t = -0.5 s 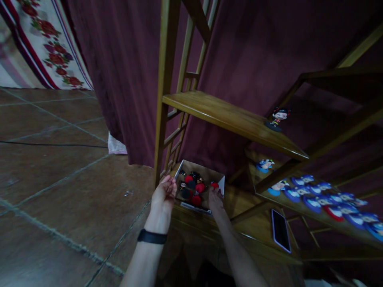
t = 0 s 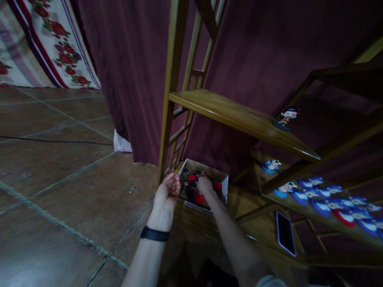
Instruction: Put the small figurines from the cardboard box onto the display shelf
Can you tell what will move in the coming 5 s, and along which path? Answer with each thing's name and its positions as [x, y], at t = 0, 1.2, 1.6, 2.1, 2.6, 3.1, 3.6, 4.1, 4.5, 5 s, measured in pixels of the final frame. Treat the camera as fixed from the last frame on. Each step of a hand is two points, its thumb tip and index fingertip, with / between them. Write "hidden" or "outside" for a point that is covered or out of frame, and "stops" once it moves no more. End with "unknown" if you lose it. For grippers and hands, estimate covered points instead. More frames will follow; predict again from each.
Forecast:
left hand: [175, 180]/[173, 174] [207, 192]/[206, 188] [208, 190]/[207, 191] [210, 192]/[207, 193] [209, 192]/[204, 194] [207, 194]/[203, 195] [209, 193]/[206, 193] [210, 194]/[207, 189] [211, 192]/[208, 191] [207, 194]/[204, 193]
right hand: [199, 181]/[197, 180] [214, 191]/[216, 185] [213, 192]/[214, 185] [214, 193]/[213, 187] [212, 196]/[211, 189] [210, 197]/[207, 188] [213, 195]/[212, 190] [213, 192]/[211, 191] [211, 192]/[209, 191] [209, 195]/[207, 194]

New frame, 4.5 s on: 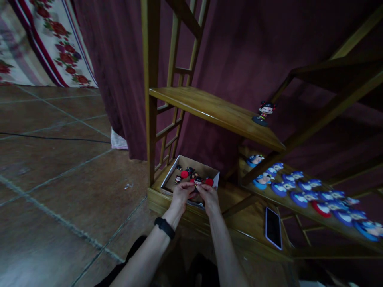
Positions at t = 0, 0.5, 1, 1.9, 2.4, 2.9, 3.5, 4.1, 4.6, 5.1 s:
left hand: [197, 185]/[195, 185] [194, 188]/[192, 187] [193, 186]/[192, 184] [196, 186]/[193, 185] [192, 184]/[189, 182] [193, 185]/[191, 182] [199, 188]/[197, 181] [202, 195]/[203, 187] stops

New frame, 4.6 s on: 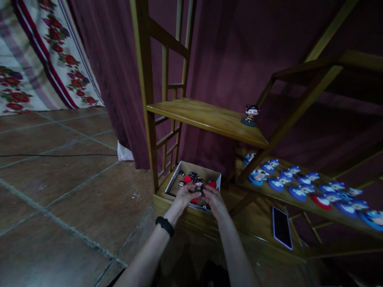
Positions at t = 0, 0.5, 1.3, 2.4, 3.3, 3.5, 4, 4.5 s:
black-haired figurine on dark base: [199, 186] [200, 187] [200, 190] [198, 190] [201, 214] [205, 232] [203, 261] [210, 268]
left hand: [203, 195]/[201, 189] [202, 196]/[203, 188] [202, 197]/[203, 189] [202, 197]/[200, 189] [209, 232]/[204, 216] [209, 248]/[202, 223] outside/[208, 265] outside/[213, 272]
right hand: [204, 190]/[203, 186] [204, 191]/[204, 188] [205, 186]/[202, 186] [203, 194]/[203, 190] [227, 259]/[223, 248] [221, 265]/[216, 252] [214, 284]/[208, 265] outside/[217, 269]

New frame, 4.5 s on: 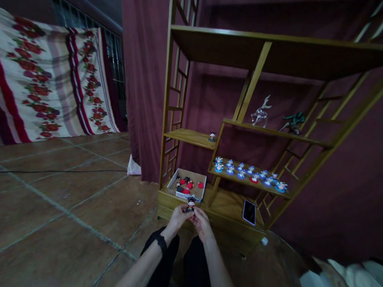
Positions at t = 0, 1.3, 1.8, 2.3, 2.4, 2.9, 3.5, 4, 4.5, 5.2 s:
black-haired figurine on dark base: [190, 205] [210, 136] [211, 138] stops
left hand: [196, 213]/[193, 209] [214, 142]/[208, 138] unknown
right hand: [197, 211]/[195, 208] [202, 209]/[199, 206] [204, 208]/[201, 205] [205, 208]/[202, 205] [205, 208]/[202, 205] [204, 207]/[201, 205] stops

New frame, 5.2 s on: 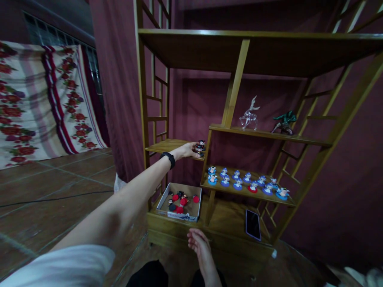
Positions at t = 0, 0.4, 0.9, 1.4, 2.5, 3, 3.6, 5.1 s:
round red figurine base: [196, 199] [196, 199] [196, 199] [196, 199] [192, 198] [175, 200] [164, 198] [172, 197]
left hand: [201, 158]/[204, 146] [183, 161]/[181, 152] [169, 199]/[168, 195] [162, 195]/[160, 192] [159, 194]/[158, 191] [175, 199]/[175, 198] [163, 197]/[163, 195] [177, 196]/[173, 193]
right hand: [196, 235]/[193, 232] [190, 237]/[190, 237] [191, 213]/[190, 213] [184, 197]/[183, 195] [192, 197]/[191, 196] [176, 201]/[174, 198] [181, 194]/[179, 191] [177, 197]/[179, 192]

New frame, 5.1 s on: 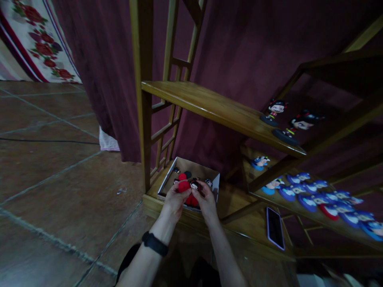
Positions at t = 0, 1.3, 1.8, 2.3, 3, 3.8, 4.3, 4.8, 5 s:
round red figurine base: [184, 187] [190, 191] [191, 191] [190, 192] [189, 192] [188, 196] [186, 197] [187, 194] [188, 195]
small black-haired figurine: [194, 185] [198, 185] [198, 187] [199, 186] [197, 187] [195, 188] [190, 187] [185, 186] [188, 186]
left hand: [193, 190]/[187, 182] [189, 186]/[188, 190] [190, 187]/[190, 190] [190, 188]/[190, 190] [189, 187]/[188, 190] [191, 191]/[188, 194] [187, 189]/[186, 189] [186, 190]/[183, 189] [187, 190]/[185, 187]
right hand: [194, 190]/[196, 182] [197, 190]/[201, 182] [198, 190]/[202, 183] [198, 190]/[202, 183] [196, 191]/[201, 183] [193, 192]/[198, 184] [192, 192]/[195, 180] [193, 192]/[192, 189] [192, 192]/[192, 190]

